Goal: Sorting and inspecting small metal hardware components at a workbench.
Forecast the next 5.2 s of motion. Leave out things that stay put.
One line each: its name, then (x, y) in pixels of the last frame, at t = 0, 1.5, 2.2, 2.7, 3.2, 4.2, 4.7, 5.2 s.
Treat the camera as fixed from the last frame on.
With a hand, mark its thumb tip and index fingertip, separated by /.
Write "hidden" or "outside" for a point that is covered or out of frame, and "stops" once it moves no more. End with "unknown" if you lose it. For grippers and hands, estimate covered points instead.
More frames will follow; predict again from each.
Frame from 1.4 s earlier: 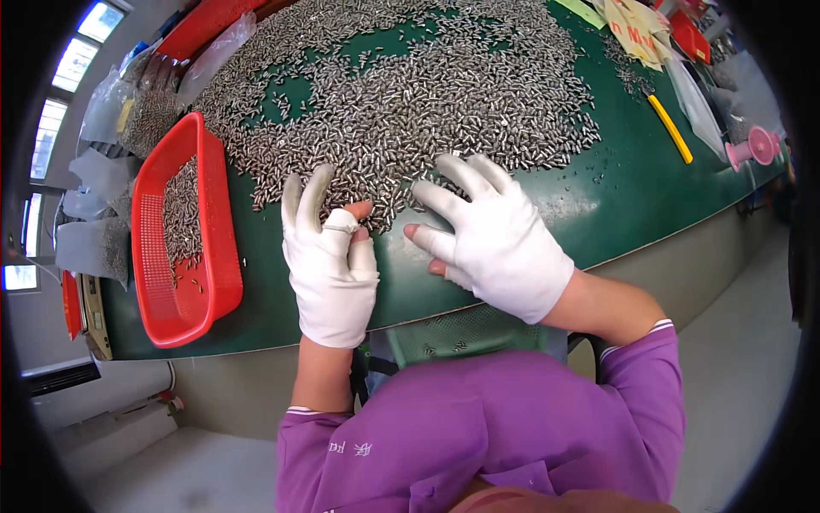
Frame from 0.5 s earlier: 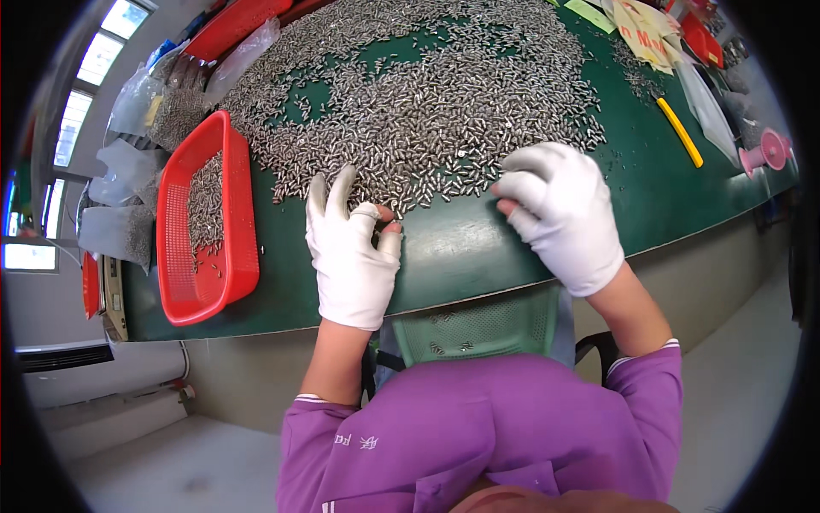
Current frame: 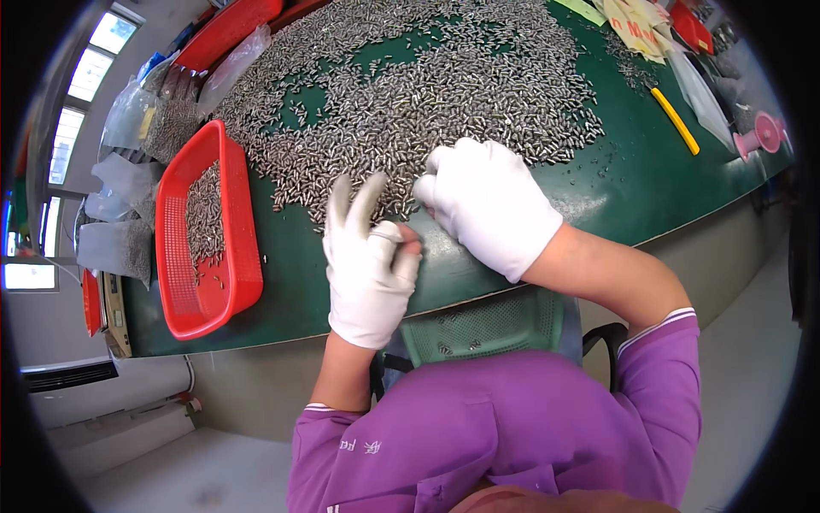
left hand: (410, 243)/(403, 237) (466, 243)/(432, 184) (458, 254)/(455, 238) (457, 253)/(452, 239) (460, 249)/(456, 236) (458, 251)/(448, 246) stops
right hand: (437, 200)/(439, 195) (517, 209)/(511, 201) (486, 246)/(489, 236) (478, 257)/(493, 247) (486, 248)/(502, 242) (481, 250)/(494, 246) (496, 287)/(504, 274) (487, 253)/(492, 247)

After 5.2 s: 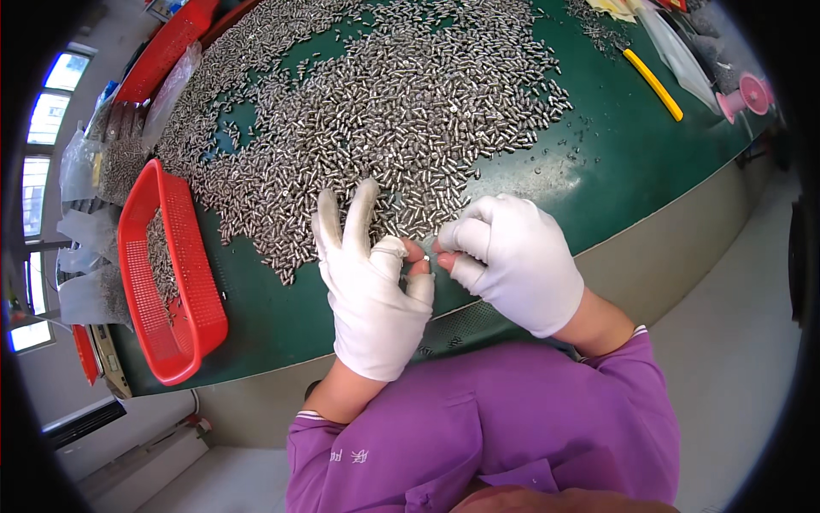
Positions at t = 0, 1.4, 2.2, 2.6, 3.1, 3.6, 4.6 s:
small silver metal pin: hidden hidden (401, 253) (400, 259) (426, 259) (429, 256) hidden
left hand: (411, 260)/(405, 255) (413, 258)/(406, 254) (385, 257)/(386, 248) (394, 266)/(386, 261) (412, 264)/(401, 262) (414, 259)/(407, 254) (416, 255)/(407, 250)

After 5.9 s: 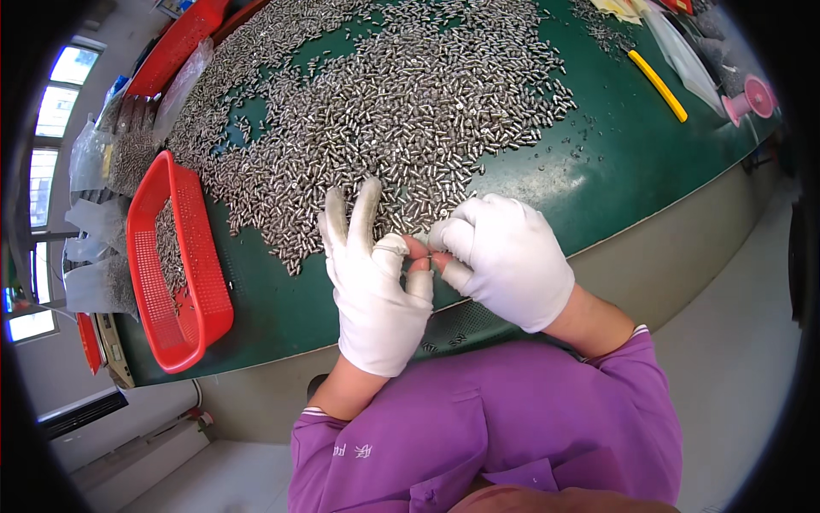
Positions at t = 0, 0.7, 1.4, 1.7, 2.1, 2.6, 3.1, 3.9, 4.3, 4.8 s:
small silver metal pin: hidden (395, 264) (409, 263) (413, 262) (416, 261) (419, 264) (419, 269) hidden hidden hidden
left hand: (415, 257)/(408, 250) (386, 273)/(377, 263) (397, 266)/(390, 258) (398, 263)/(389, 257) (405, 266)/(391, 259) (405, 267)/(394, 262) (400, 270)/(396, 260) (392, 259)/(386, 248) (400, 264)/(394, 256) (399, 263)/(394, 255)
right hand: (439, 257)/(454, 247) (430, 267)/(432, 254) (430, 269)/(435, 259) (431, 270)/(433, 261) (427, 267)/(428, 255) (428, 266)/(437, 256) (429, 268)/(437, 257) (423, 251)/(424, 241) (430, 261)/(432, 252) (429, 263)/(434, 252)

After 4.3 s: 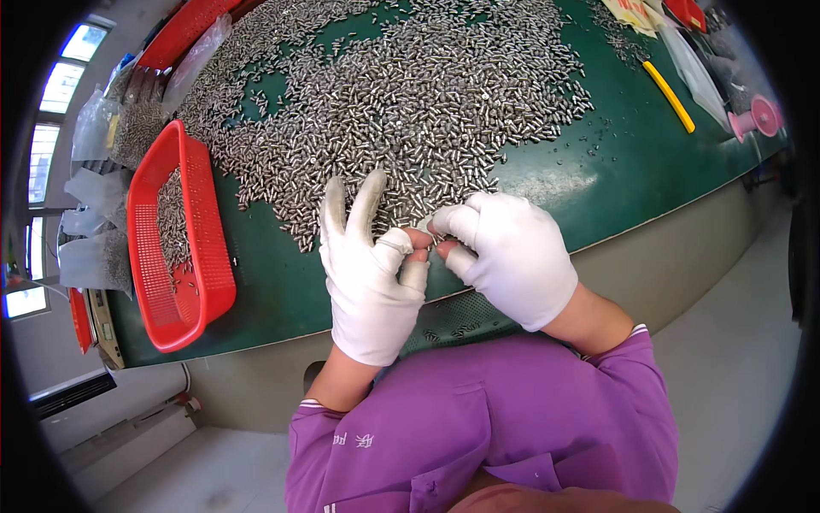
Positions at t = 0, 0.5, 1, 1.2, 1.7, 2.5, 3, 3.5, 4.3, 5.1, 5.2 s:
small silver metal pin: (430, 248) (431, 249) (434, 255) (432, 254) (434, 253) (435, 255) (449, 294) hidden hidden hidden hidden
small silver metal pin: hidden hidden hidden hidden hidden hidden hidden hidden (437, 248) (447, 269) (458, 302)
left hand: (414, 249)/(410, 239) (412, 247)/(409, 238) (408, 249)/(413, 240) (412, 248)/(408, 238) (421, 257)/(409, 247) (421, 257)/(410, 249) (430, 297)/(421, 286) (402, 245)/(395, 234) (424, 255)/(413, 249) (429, 275)/(422, 270) (437, 299)/(428, 291)
right hand: (446, 246)/(449, 237) (444, 248)/(451, 237) (452, 256)/(454, 247) (453, 254)/(450, 244) (448, 258)/(452, 242) (445, 256)/(449, 246) (479, 300)/(471, 288) (454, 224)/(462, 219) (453, 250)/(460, 240) (461, 271)/(465, 260) (473, 291)/(474, 280)

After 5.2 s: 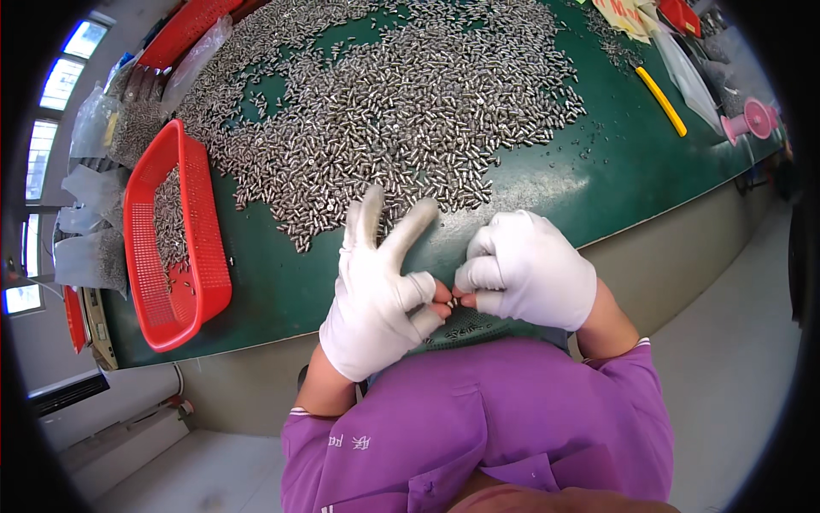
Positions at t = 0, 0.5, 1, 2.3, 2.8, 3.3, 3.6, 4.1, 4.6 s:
small silver metal pin: hidden hidden (393, 252) (423, 244) (424, 241) (421, 256) (421, 256) hidden hidden
left hand: (431, 300)/(422, 291) (390, 248)/(378, 240) (389, 257)/(379, 246) (407, 248)/(398, 240) (408, 241)/(402, 233) (403, 256)/(397, 250) (401, 256)/(395, 250) (420, 299)/(413, 289) (362, 268)/(353, 259)
right hand: (467, 291)/(468, 280) (439, 234)/(444, 227) (442, 234)/(446, 228) (440, 254)/(446, 242) (438, 254)/(443, 241) (436, 255)/(441, 245) (432, 256)/(442, 251) (470, 288)/(466, 273) (481, 230)/(474, 224)

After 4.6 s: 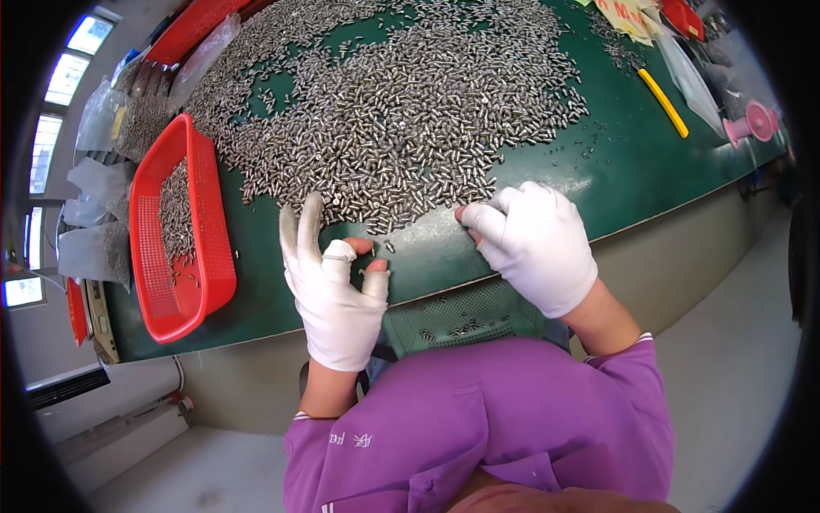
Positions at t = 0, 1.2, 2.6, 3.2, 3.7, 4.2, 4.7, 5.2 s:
small silver metal pin: hidden hidden hidden (592, 206) (605, 208) (537, 206) (481, 231) hidden
left hand: (365, 264)/(357, 254) (432, 253)/(426, 245) (429, 246)/(423, 239) (429, 247)/(430, 236) (428, 243)/(429, 236) (427, 243)/(426, 234) (436, 242)/(431, 233) (445, 250)/(438, 244)
right hand: (483, 227)/(476, 221) (481, 215)/(491, 207) (463, 250)/(469, 241) (598, 213)/(602, 211) (603, 211)/(607, 198) (536, 210)/(526, 185) (486, 233)/(488, 221) (464, 258)/(467, 242)

